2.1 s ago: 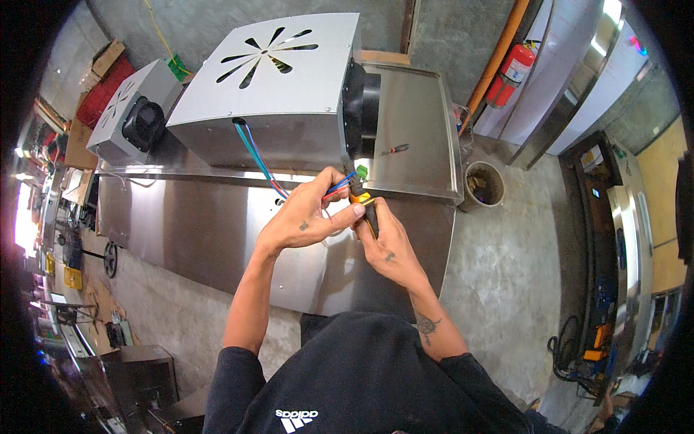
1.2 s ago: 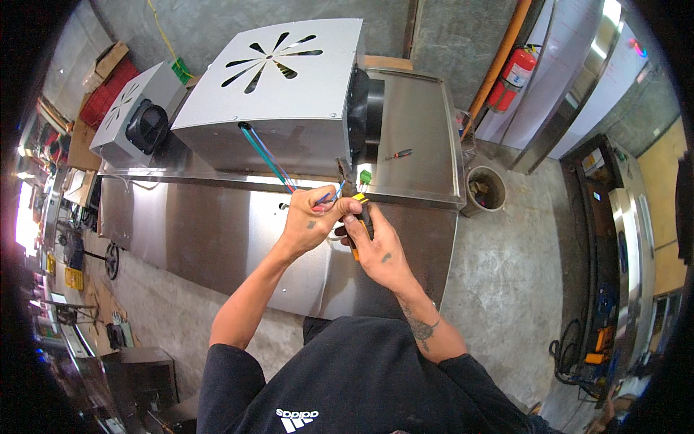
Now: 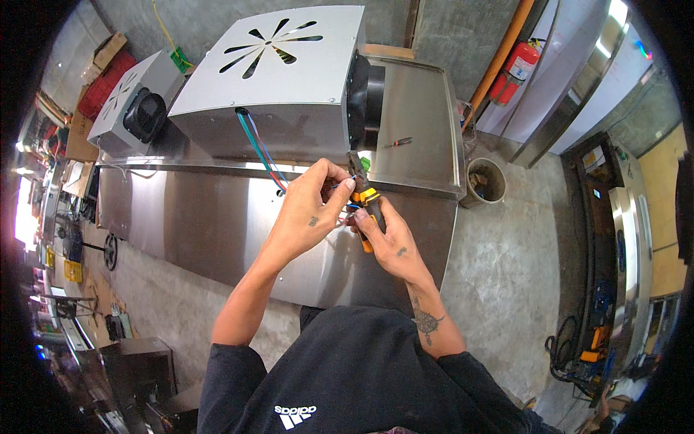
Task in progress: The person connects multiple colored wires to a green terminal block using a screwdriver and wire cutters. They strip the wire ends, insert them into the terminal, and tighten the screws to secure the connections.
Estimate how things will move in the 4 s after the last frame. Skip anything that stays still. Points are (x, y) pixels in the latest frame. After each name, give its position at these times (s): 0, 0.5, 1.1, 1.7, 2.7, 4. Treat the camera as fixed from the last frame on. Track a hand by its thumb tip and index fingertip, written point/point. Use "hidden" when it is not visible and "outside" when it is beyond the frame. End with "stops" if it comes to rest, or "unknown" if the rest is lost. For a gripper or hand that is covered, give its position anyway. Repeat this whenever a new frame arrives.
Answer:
left hand: (349, 183)/(341, 184) (345, 179)/(340, 181) (343, 174)/(343, 171) (348, 189)/(346, 182) (352, 190)/(348, 182) (358, 195)/(318, 212)
right hand: (359, 210)/(358, 208) (359, 210)/(359, 206) (367, 209)/(361, 199) (360, 219)/(370, 212) (360, 218)/(372, 212) (365, 205)/(371, 199)

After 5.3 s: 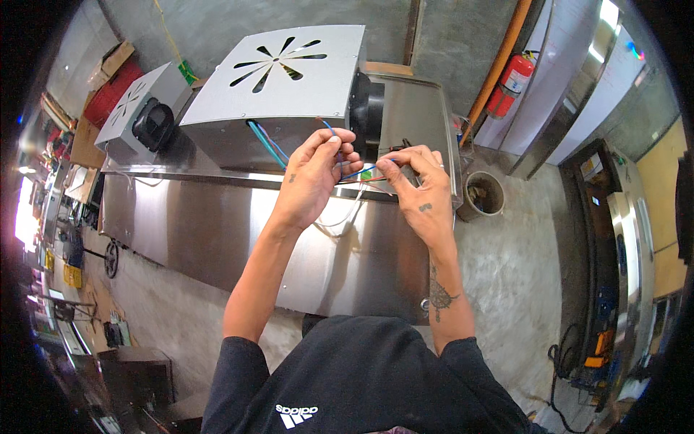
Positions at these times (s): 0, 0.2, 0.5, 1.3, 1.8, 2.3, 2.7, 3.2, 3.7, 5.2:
bundle of colored wires: (281, 161) (281, 165) (275, 167) (278, 177) (276, 175) (278, 175) (277, 177) (277, 180) (277, 178) (293, 189)
left hand: (334, 138)/(350, 135) (346, 153)/(357, 143) (333, 162)/(338, 151) (325, 183)/(331, 177) (329, 186)/(332, 181) (329, 186)/(333, 188) (333, 186)/(337, 192) (335, 183)/(340, 193) (339, 185)/(343, 182) (349, 183)/(349, 176)
right hand: (381, 166)/(386, 160) (369, 170)/(369, 164) (357, 177)/(359, 175) (338, 193)/(339, 187) (338, 194)/(338, 187) (336, 198)/(336, 191) (346, 200)/(343, 177) (347, 195)/(346, 184) (351, 189)/(353, 180) (373, 167)/(371, 168)

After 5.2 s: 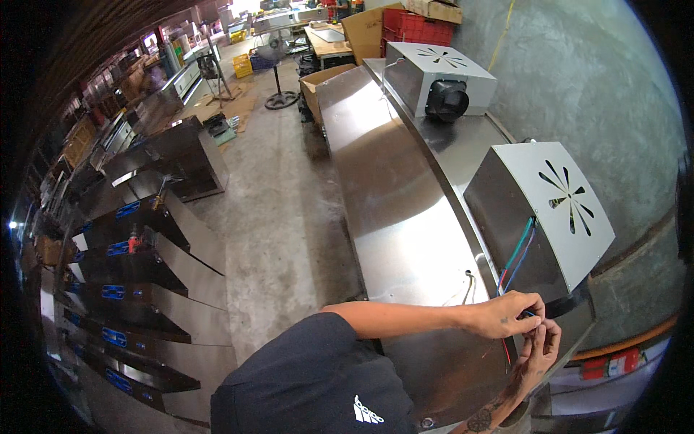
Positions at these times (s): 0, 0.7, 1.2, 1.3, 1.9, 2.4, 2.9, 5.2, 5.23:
bundle of colored wires: (505, 281) (513, 266) (512, 270) (512, 271) (513, 270) (511, 270) (511, 272) (499, 283) (499, 282)
left hand: (538, 323)/(537, 317) (529, 313)/(531, 307) (527, 315)/(530, 309) (528, 317)/(530, 310) (531, 314)/(533, 305) (531, 312)/(530, 308) (532, 309)/(531, 308) (520, 329)/(523, 323) (520, 329)/(522, 323)
right hand: (545, 326)/(542, 325) (534, 315)/(532, 313) (535, 314)/(531, 311) (535, 315)/(531, 312) (536, 315)/(532, 311) (535, 315)/(532, 314) (534, 317)/(533, 318) (526, 334)/(522, 331) (524, 334)/(521, 331)

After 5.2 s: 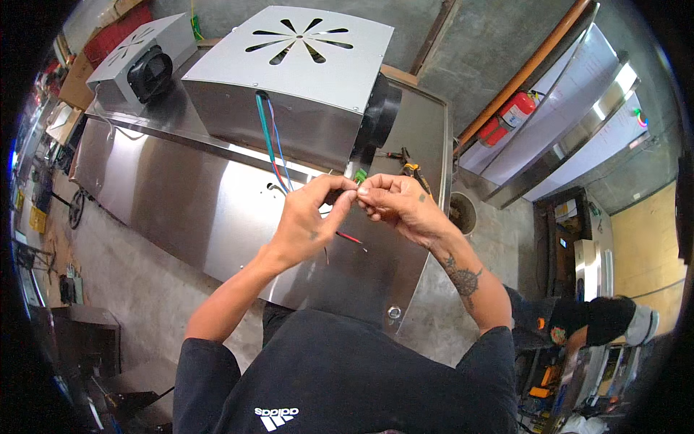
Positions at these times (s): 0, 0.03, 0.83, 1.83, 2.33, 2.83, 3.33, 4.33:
bundle of colored wires: (283, 180) (283, 178) (283, 165) stops
left hand: (352, 194)/(351, 185) (352, 194)/(351, 186) (356, 181)/(354, 180) stops
right hand: (363, 193)/(360, 191) (362, 194)/(359, 191) (366, 184)/(369, 173) (364, 189)/(360, 175) (365, 206)/(369, 199) (375, 194)/(364, 179) (375, 150)/(370, 172) (380, 169)/(385, 160)

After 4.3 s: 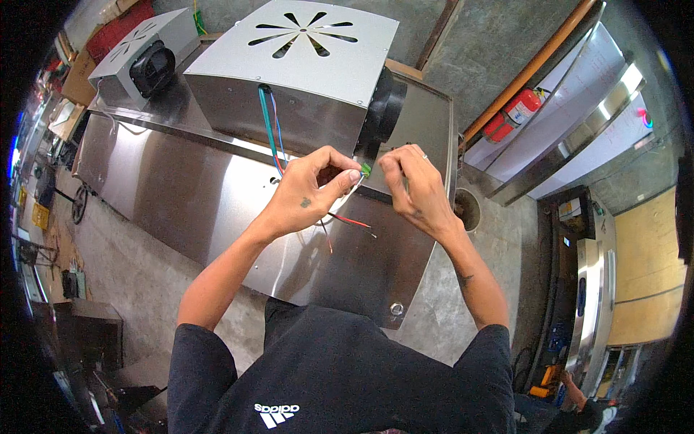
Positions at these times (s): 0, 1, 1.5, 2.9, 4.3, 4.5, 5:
green terminal block: (365, 169) (365, 169) (365, 169) (333, 201) (329, 205) (331, 206) (335, 204)
bundle of colored wires: (281, 165) (279, 165) (276, 173) (259, 186) stops
left hand: (355, 177)/(352, 174) (352, 184)/(353, 175) (342, 189)/(346, 182) (316, 205)/(320, 196) (314, 209)/(314, 202) (315, 207)/(315, 201) (318, 207)/(321, 198)
right hand: (380, 169)/(385, 160) (376, 178)/(380, 167) (362, 174)/(360, 201) (330, 212)/(334, 193) (329, 214)/(330, 198) (331, 215)/(330, 198) (335, 210)/(333, 198)

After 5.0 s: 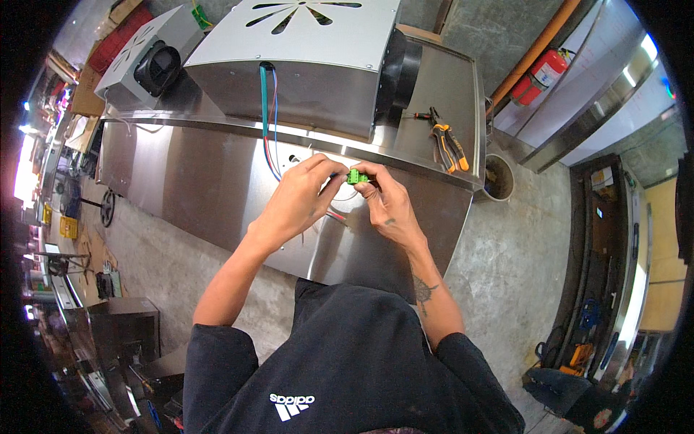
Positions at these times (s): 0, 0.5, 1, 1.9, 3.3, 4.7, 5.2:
small red and black screwdriver: (421, 115) (421, 115) (421, 115) (421, 115) (421, 115) (388, 149) (372, 173)
right hand: (357, 184)/(355, 171) (366, 182)/(360, 168) (372, 181)/(358, 165) (360, 183)/(358, 167) (359, 182)/(359, 168) (393, 158)/(389, 149) (374, 181)/(373, 168)

